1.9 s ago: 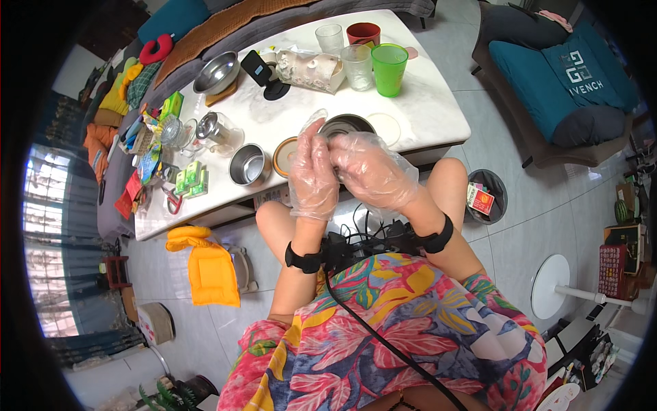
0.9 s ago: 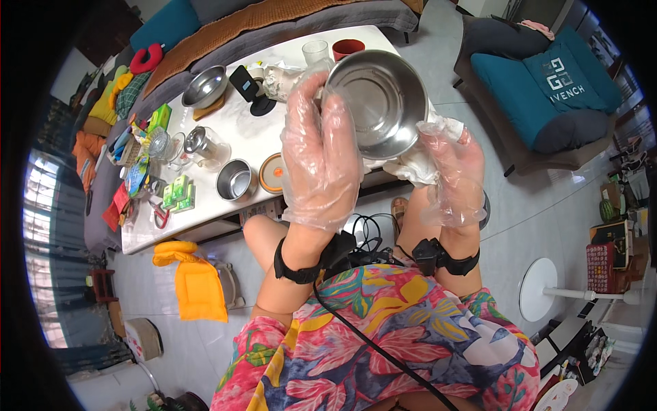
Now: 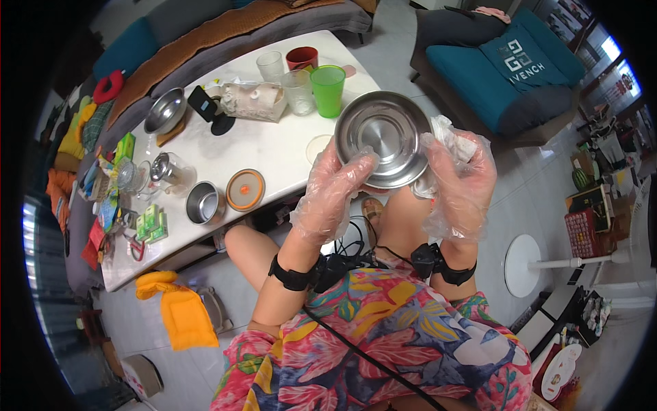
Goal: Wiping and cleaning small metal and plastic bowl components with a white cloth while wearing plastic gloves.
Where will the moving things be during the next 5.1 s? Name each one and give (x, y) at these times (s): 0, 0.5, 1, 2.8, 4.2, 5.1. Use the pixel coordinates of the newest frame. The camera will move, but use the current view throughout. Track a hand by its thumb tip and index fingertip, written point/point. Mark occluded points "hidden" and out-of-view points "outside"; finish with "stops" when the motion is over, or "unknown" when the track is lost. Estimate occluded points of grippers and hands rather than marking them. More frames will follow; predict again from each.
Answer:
small steel bowl: (384, 140) (431, 178) (442, 186) (381, 73) (531, 89) hidden
crumpled white cloth: (439, 156) (473, 203) (480, 215) (437, 112) (557, 179) hidden
left hand: (368, 160)/(366, 130) (419, 193)/(423, 169) (430, 194)/(437, 180) (67, 256)/(75, 235) unknown
right hand: (430, 146)/(439, 133) (470, 186)/(476, 186) (475, 195)/(483, 196) (408, 23)/(441, 55) (577, 127)/(578, 121) unknown

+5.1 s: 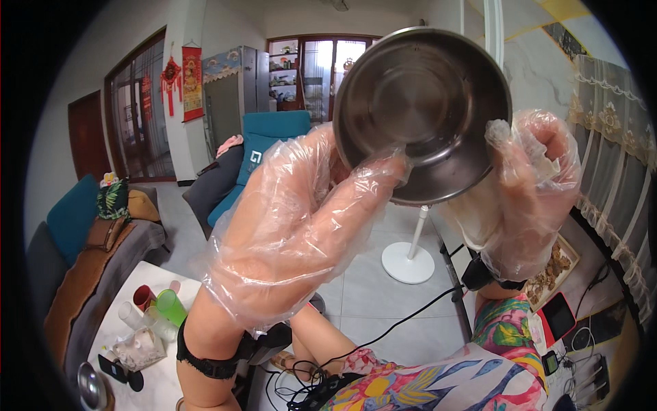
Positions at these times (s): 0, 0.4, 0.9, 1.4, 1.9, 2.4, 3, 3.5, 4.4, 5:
small steel bowl: (422, 115) (358, 115) (361, 123) (359, 126) (358, 146) (344, 154) (342, 162) (334, 172) (312, 230) (294, 250)
crumpled white cloth: (480, 206) (427, 193) (422, 200) (414, 191) (414, 200) (400, 208) (396, 216) (392, 223) (347, 203) (320, 220)
left hand: (411, 163)/(402, 159) (343, 162)/(336, 160) (340, 154)/(338, 159) (342, 149)/(342, 160) (350, 161)/(344, 144) (315, 174)/(323, 128) (310, 187)/(321, 146) (303, 198)/(323, 153) (302, 231)/(282, 202) (294, 252)/(271, 232)
right hand: (501, 138)/(514, 134) (436, 123)/(438, 117) (437, 130)/(441, 124) (423, 129)/(426, 126) (412, 143)/(419, 139) (396, 155)/(407, 155) (390, 165)/(404, 163) (384, 174)/(397, 170) (341, 227)/(340, 218) (322, 239)/(319, 231)

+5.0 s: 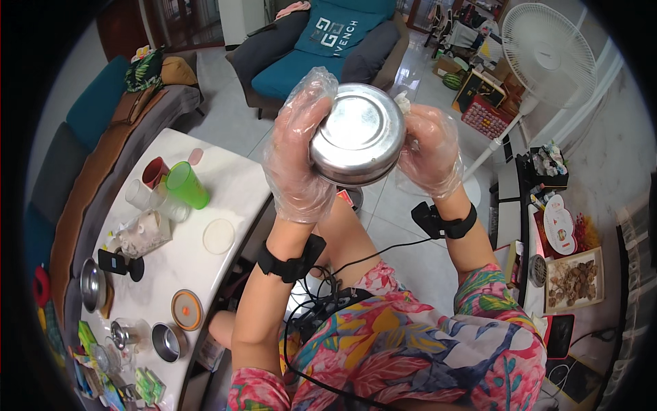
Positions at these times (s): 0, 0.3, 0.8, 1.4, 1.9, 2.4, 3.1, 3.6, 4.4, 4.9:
small steel bowl: (356, 135) (351, 136) (369, 140) (367, 138) (364, 139) (351, 127) (282, 177) (216, 210) (206, 153) (179, 277)
crumpled white cloth: (403, 105) (398, 108) (410, 105) (404, 97) (399, 98) (399, 164) (362, 178) (275, 218) (295, 197) (193, 276)
left hand: (357, 137)/(329, 100) (350, 138)/(324, 107) (361, 148)/(342, 112) (363, 154)/(352, 120) (354, 158)/(349, 125) (331, 129)/(332, 122) (260, 185)/(283, 196) (185, 235)/(184, 224) (193, 218)/(181, 194) (194, 287)/(212, 266)
right hand: (395, 131)/(400, 119) (393, 131)/(394, 121) (391, 134)/(408, 119) (381, 133)/(404, 112) (377, 134)/(399, 113) (391, 123)/(401, 117) (357, 146)/(360, 141) (266, 197)/(255, 172) (296, 163)/(285, 126) (177, 231)/(153, 195)

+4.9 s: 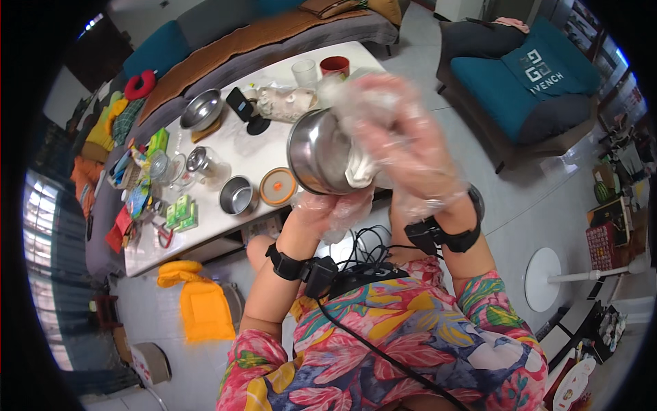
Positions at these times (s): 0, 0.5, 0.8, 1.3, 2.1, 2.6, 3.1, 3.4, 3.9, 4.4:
small steel bowl: (326, 152) (297, 192) (294, 202) (254, 228) (311, 210) (313, 173) (353, 79) (395, 4) hidden hidden
crumpled white cloth: (359, 159) (300, 179) (280, 189) (264, 284) (337, 184) (338, 220) (400, 169) (440, 130) (547, 123) (573, 142)
left hand: (333, 169)/(362, 168) (329, 226)/(333, 203) (305, 213)/(313, 195) (247, 244)/(261, 223) (307, 224)/(311, 197) (294, 176)/(297, 190) (317, 88)/(309, 103) (353, 6)/(352, 29) unknown
right hand: (378, 118)/(381, 75) (307, 178)/(283, 160) (286, 184)/(261, 174) (287, 280)/(260, 287) (317, 169)/(315, 167) (330, 199)/(320, 199) (393, 120)/(389, 115) (440, 66)/(438, 63) (596, 96)/(577, 58) (607, 82)/(612, 68)

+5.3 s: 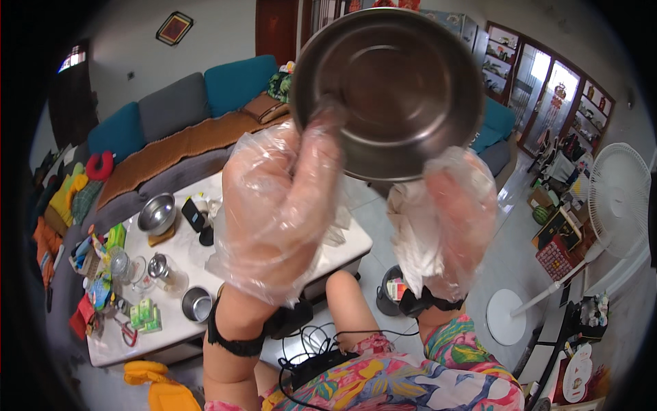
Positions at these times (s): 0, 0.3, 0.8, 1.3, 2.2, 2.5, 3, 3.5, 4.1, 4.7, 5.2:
small steel bowl: (387, 95) (284, 191) (248, 242) (240, 263) (264, 297) (270, 295) (298, 319) (270, 293) (265, 300) (268, 277) (268, 277)
crumpled white cloth: (379, 233) (363, 234) (260, 250) (296, 267) (311, 298) (307, 307) (309, 294) (301, 315) (306, 303) (333, 298) (284, 320)
left hand: (333, 125)/(340, 166) (271, 216)/(276, 239) (254, 264)/(258, 280) (245, 283)/(249, 297) (254, 308)/(260, 321) (258, 305)/(264, 318) (282, 317)/(282, 331) (269, 301)/(277, 312) (254, 310)/(261, 324) (261, 284)/(270, 294) (277, 307)/(274, 300)

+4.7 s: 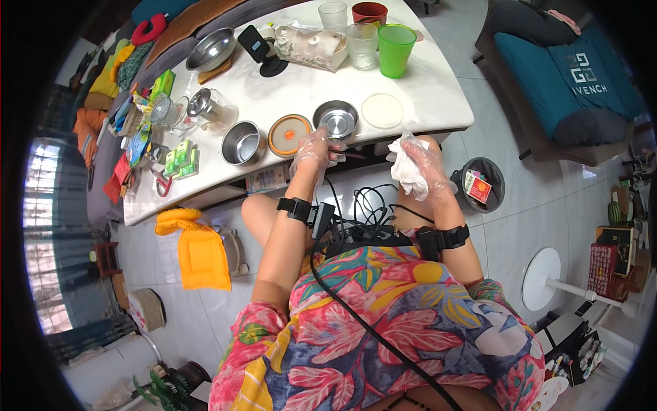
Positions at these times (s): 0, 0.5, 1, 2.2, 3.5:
crumpled white cloth: (408, 167) (341, 175) (303, 187) (308, 170) (330, 151)
translucent round plastic lid: (382, 110) (382, 110) (377, 110) (329, 113) (337, 118)
left hand: (325, 127)/(333, 140) (338, 159)/(336, 149) (298, 175)/(300, 165) (304, 161)/(307, 152) (327, 126)/(321, 128)
right hand: (404, 142)/(397, 144) (354, 149)/(349, 149) (385, 131)/(389, 124) (348, 101)/(354, 100) (353, 104)/(355, 104)

